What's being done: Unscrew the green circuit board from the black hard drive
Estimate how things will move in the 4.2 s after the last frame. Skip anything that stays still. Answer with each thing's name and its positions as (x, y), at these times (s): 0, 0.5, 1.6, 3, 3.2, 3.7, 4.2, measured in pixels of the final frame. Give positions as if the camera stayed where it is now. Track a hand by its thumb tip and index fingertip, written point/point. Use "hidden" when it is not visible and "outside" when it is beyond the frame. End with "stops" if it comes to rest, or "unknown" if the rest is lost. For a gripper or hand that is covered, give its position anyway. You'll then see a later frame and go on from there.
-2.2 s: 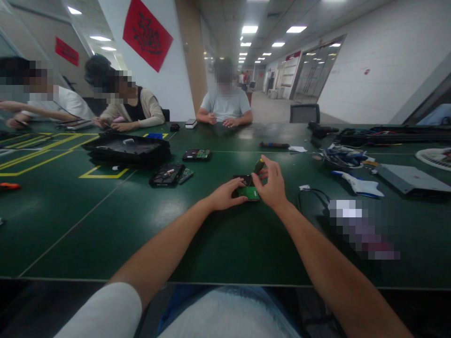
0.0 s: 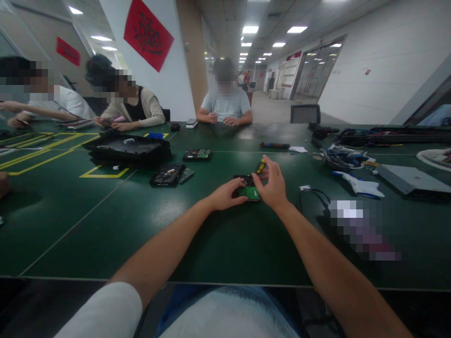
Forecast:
right hand: (256, 175)/(264, 154) (257, 173)/(264, 154) (265, 164)/(260, 159) (268, 161)/(255, 166) (266, 162)/(254, 165) (262, 164)/(257, 167) (268, 161)/(258, 166)

